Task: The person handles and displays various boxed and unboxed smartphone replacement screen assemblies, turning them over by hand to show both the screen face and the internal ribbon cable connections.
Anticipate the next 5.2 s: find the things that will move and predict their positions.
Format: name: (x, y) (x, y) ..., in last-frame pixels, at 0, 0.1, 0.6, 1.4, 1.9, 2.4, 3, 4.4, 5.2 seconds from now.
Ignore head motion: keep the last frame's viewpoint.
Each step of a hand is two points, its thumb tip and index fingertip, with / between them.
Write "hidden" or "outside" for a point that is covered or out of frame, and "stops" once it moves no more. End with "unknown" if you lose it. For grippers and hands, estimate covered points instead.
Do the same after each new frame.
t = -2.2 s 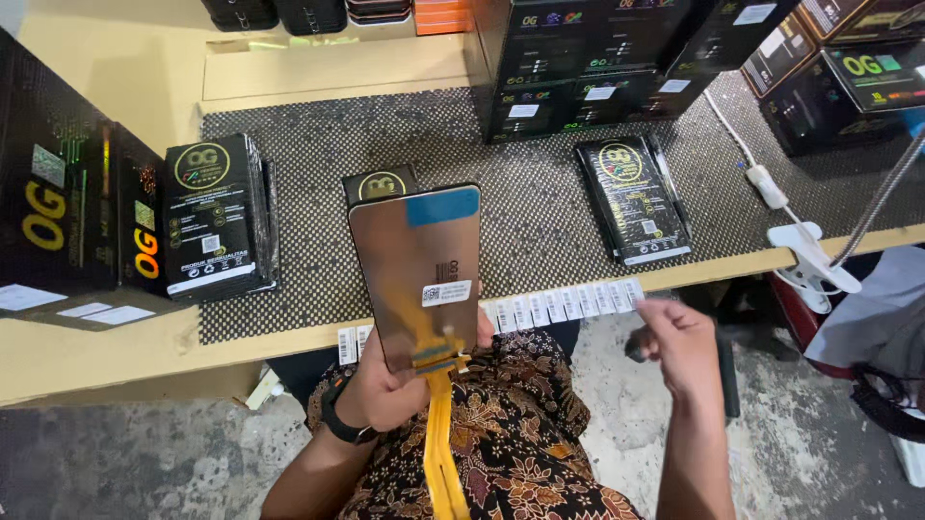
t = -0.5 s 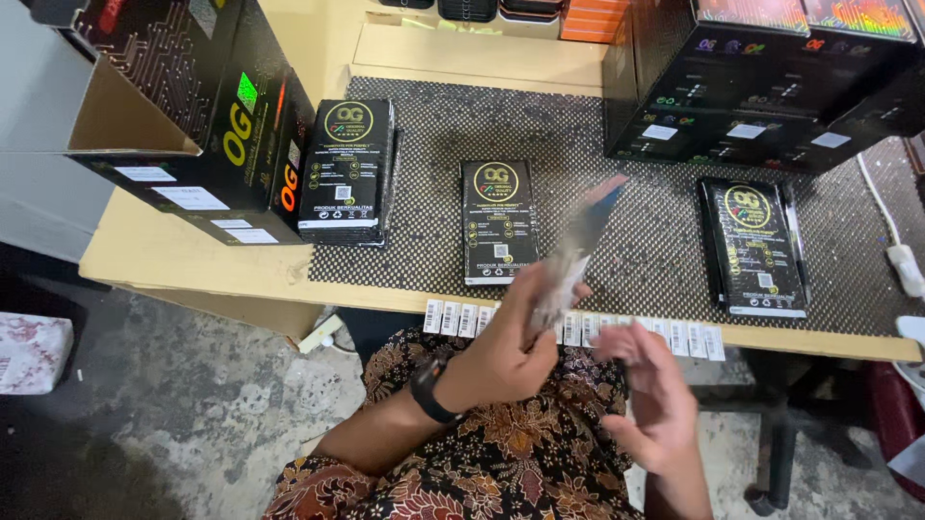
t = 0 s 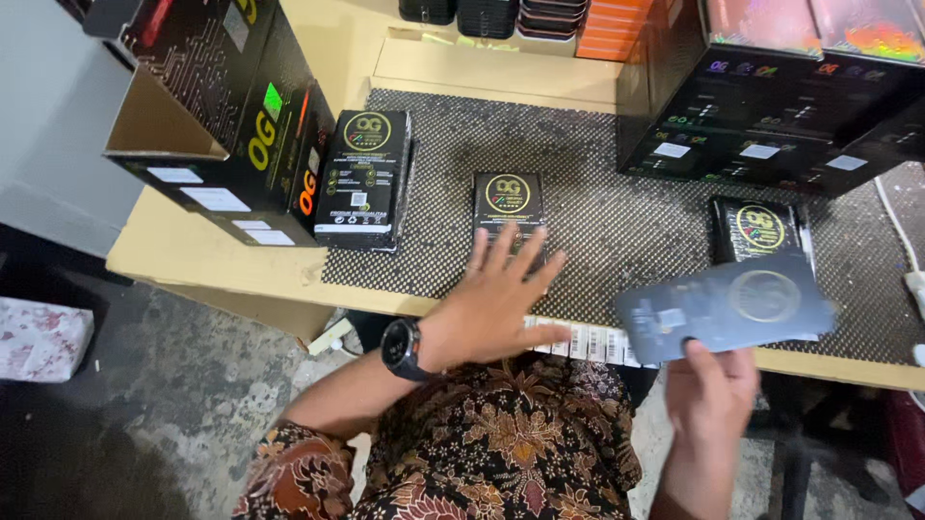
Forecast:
phone screen with orange ribbon cable: (726, 308) (755, 312) (697, 290) (722, 263) hidden hidden hidden hidden hidden
phone screen with orange ribbon cable: hidden hidden hidden hidden hidden hidden hidden (686, 328) (578, 303)
black OG packaging sleeve: (507, 224) (501, 233) (498, 276) (534, 310) (577, 299) (773, 270) (742, 275) stops
black OG packaging sleeve: (361, 172) (361, 172) (361, 172) (361, 172) (361, 172) (363, 185) (561, 337) (475, 247) (474, 240)
left hand: (577, 339)/(569, 256) (552, 332)/(536, 277) (506, 322)/(516, 224) (553, 361)/(569, 264) (587, 373)/(552, 239) (376, 262)/(363, 230) (508, 373)/(528, 318) (519, 346)/(518, 280) (521, 379)/(529, 357)
right hand: (692, 353)/(716, 304) (715, 355)/(744, 313) (664, 337)/(683, 307) (656, 319)/(670, 283) (580, 371)/(579, 344) (788, 292)/(832, 276) (670, 348)/(679, 345) (760, 372)/(736, 362) (674, 283)/(683, 283)

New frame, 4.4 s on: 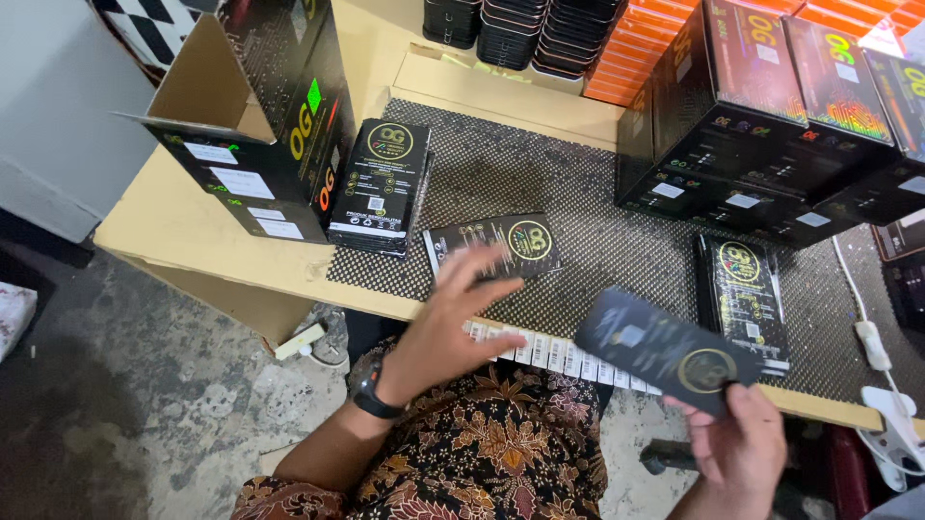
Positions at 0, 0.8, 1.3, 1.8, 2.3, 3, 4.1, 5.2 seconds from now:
phone screen with orange ribbon cable: (668, 351) (579, 316) (557, 263) (576, 297) (573, 311) (570, 326) (591, 314) (605, 264)
left hand: (526, 350)/(528, 288) (522, 384)/(530, 363) (514, 346)/(514, 322) (501, 350)/(512, 335) (497, 340)/(509, 325) (496, 292)/(492, 312) (529, 292)/(550, 284) (541, 323)/(539, 293)
right hand: (733, 395)/(711, 386) (666, 305)/(675, 306) (541, 433)/(541, 430) (685, 387)/(679, 386) (669, 359)/(665, 354) (657, 387)/(660, 379) (737, 291)/(731, 294) (729, 286)/(721, 243)

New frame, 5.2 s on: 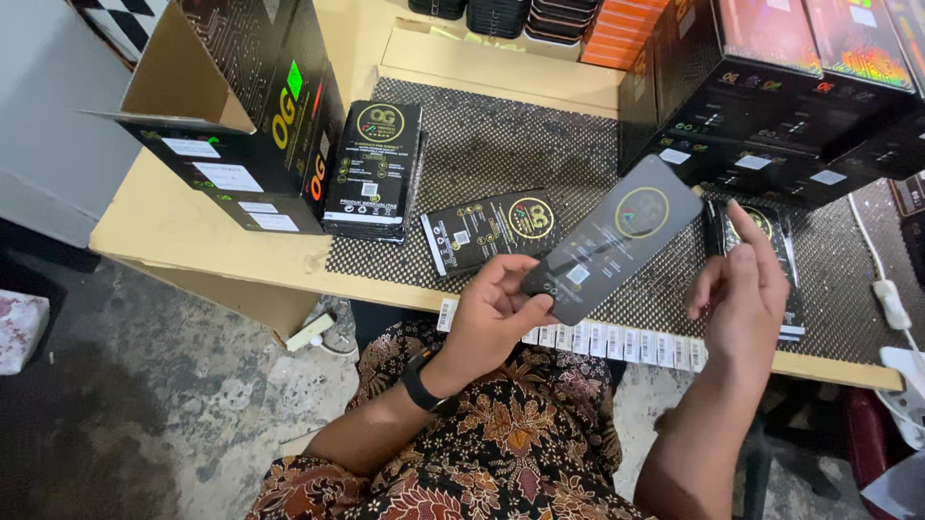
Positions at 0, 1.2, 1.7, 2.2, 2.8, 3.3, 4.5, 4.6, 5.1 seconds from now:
phone screen with orange ribbon cable: (611, 241) (598, 246) (601, 245) (617, 269) (643, 309) (626, 296) (585, 308) (585, 309) (589, 249)
left hand: (548, 306)/(544, 274) (560, 318)/(548, 300) (570, 321)/(554, 299) (576, 340)/(560, 317) (575, 367)/(563, 345) (568, 361)/(558, 339) (567, 275)/(586, 273) (551, 267)/(579, 265) (558, 302)/(594, 265)
right hand: (743, 256)/(734, 211) (591, 300)/(583, 306) (608, 296)/(597, 275) (642, 295)/(615, 271) (754, 263)/(681, 278) (722, 300)/(677, 266) (584, 354)/(573, 351) (586, 352)/(575, 350) (556, 340)/(610, 284)

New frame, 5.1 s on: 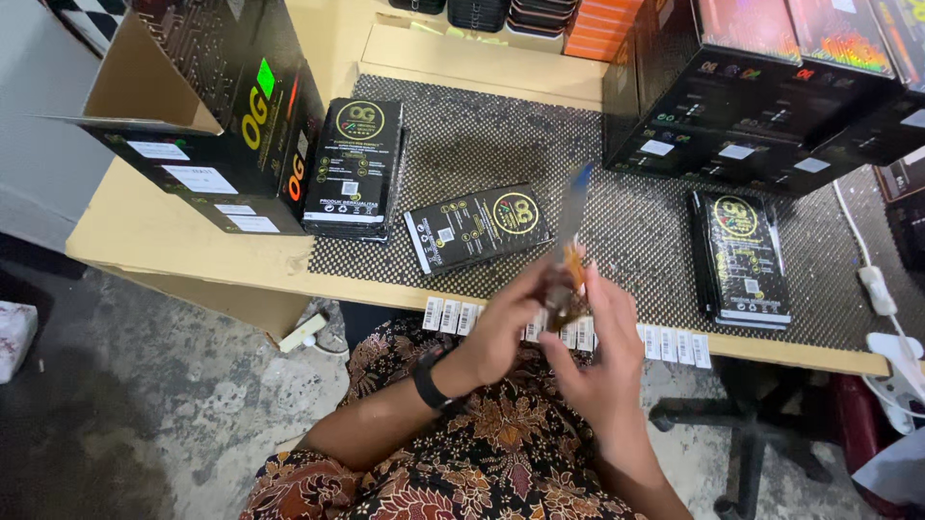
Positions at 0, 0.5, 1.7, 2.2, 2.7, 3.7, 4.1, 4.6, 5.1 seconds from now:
phone screen with orange ribbon cable: (572, 246) (525, 230) (529, 243) (526, 243) (546, 257) (621, 293) (629, 293) (537, 270) (536, 272)
small white barcode sticker: (701, 350) (701, 350) (701, 350) (701, 350) (701, 350) (701, 350) (705, 351) (710, 353) (763, 366)
left hand: (542, 300)/(578, 262) (517, 324)/(552, 239) (543, 332)/(563, 267) (549, 337)/(567, 273) (552, 349)/(584, 287) (558, 359)/(553, 286) (569, 357)/(556, 277) (497, 321)/(541, 260) (510, 324)/(563, 262)
right hand: (542, 338)/(593, 281) (531, 381)/(582, 341) (592, 391)/(631, 300) (530, 347)/(611, 270) (577, 359)/(593, 321) (630, 333)/(630, 290) (636, 322)/(644, 284) (724, 368)/(712, 352) (803, 414)/(762, 391)

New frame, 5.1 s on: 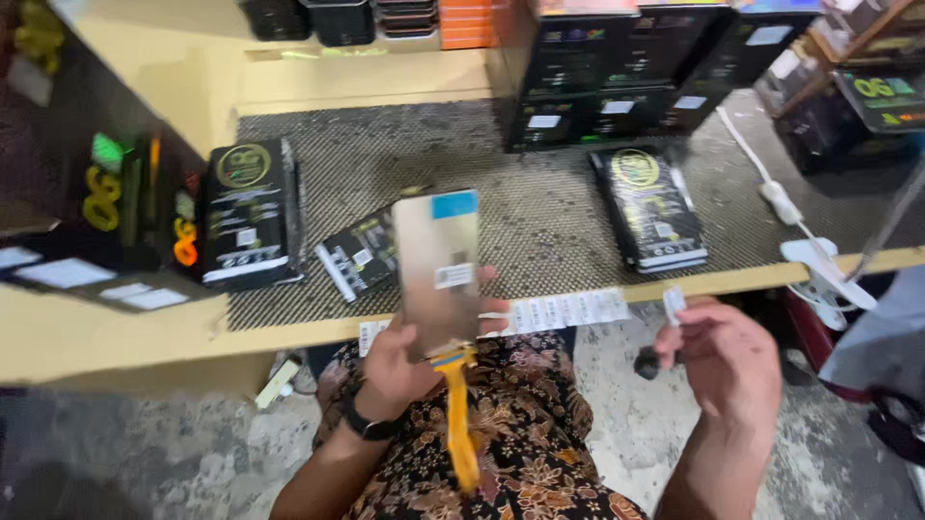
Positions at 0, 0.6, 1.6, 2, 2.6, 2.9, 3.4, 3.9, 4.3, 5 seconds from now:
phone screen with orange ribbon cable: (438, 274) (473, 285) (433, 256) (557, 288) (634, 273) (642, 268) hidden hidden hidden hidden
black OG packaging sleeve: (376, 248) (376, 248) (376, 248) (376, 248) (414, 247) (452, 286) (546, 280) (682, 192) (655, 196) (652, 202)
black OG packaging sleeve: (244, 209) (244, 209) (244, 209) (244, 209) (244, 209) (244, 209) (244, 209) (257, 203) (275, 225) (417, 286)
small white barcode sticker: (673, 305) (464, 282) (427, 246) hidden hidden hidden hidden hidden hidden hidden
left hand: (420, 335)/(467, 257) (443, 349)/(458, 289) (434, 335)/(444, 265) (525, 357)/(545, 304) (431, 302)/(443, 209) (457, 333)/(502, 250) (561, 352)/(521, 220) (343, 287)/(286, 217) (327, 268)/(287, 233) (406, 331)/(416, 265)
right hand: (719, 339)/(682, 327) (454, 286)/(476, 273) (492, 387)/(495, 327) (555, 350)/(530, 293) (606, 301)/(626, 263) (610, 307)/(634, 262) (551, 366)/(556, 262) (698, 214)/(735, 163) (614, 240)/(672, 189) (532, 309)/(522, 277)

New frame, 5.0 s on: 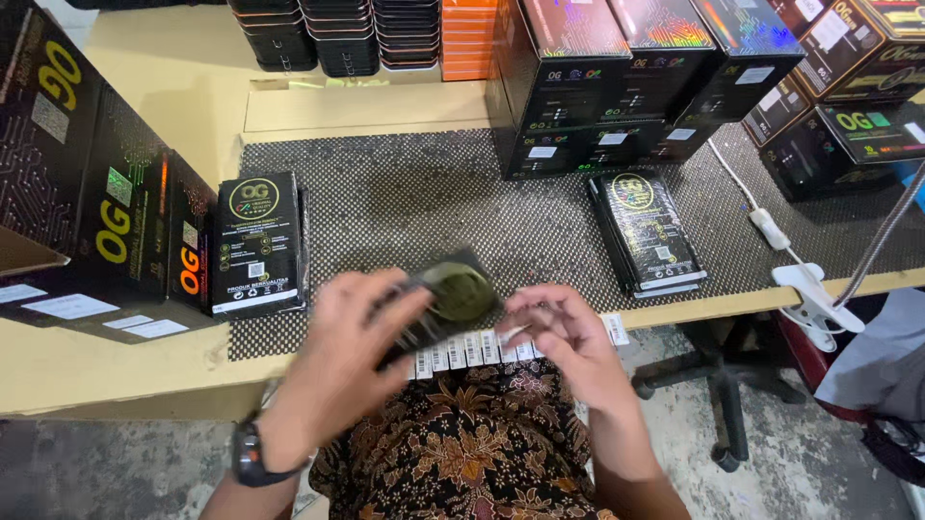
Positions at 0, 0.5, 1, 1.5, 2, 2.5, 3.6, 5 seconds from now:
phone screen with orange ribbon cable: hidden hidden (596, 312) (506, 327) (484, 303) (451, 287) (490, 320) (494, 336)
black OG packaging sleeve: (419, 315) (484, 347) (385, 276) stops
left hand: (407, 359)/(419, 295) (464, 383)/(493, 364) (391, 336)/(416, 286) (461, 397)/(471, 374) (479, 397)/(480, 388) (439, 386)/(430, 369) (407, 365)/(418, 338) (415, 358)/(436, 331)
right hand: (533, 339)/(524, 307) (533, 371)/(513, 343) (640, 341)/(630, 353) (570, 318)/(558, 304) (531, 274)/(540, 279) (574, 406)/(574, 404) (589, 382)/(586, 375) (590, 347)/(590, 344)

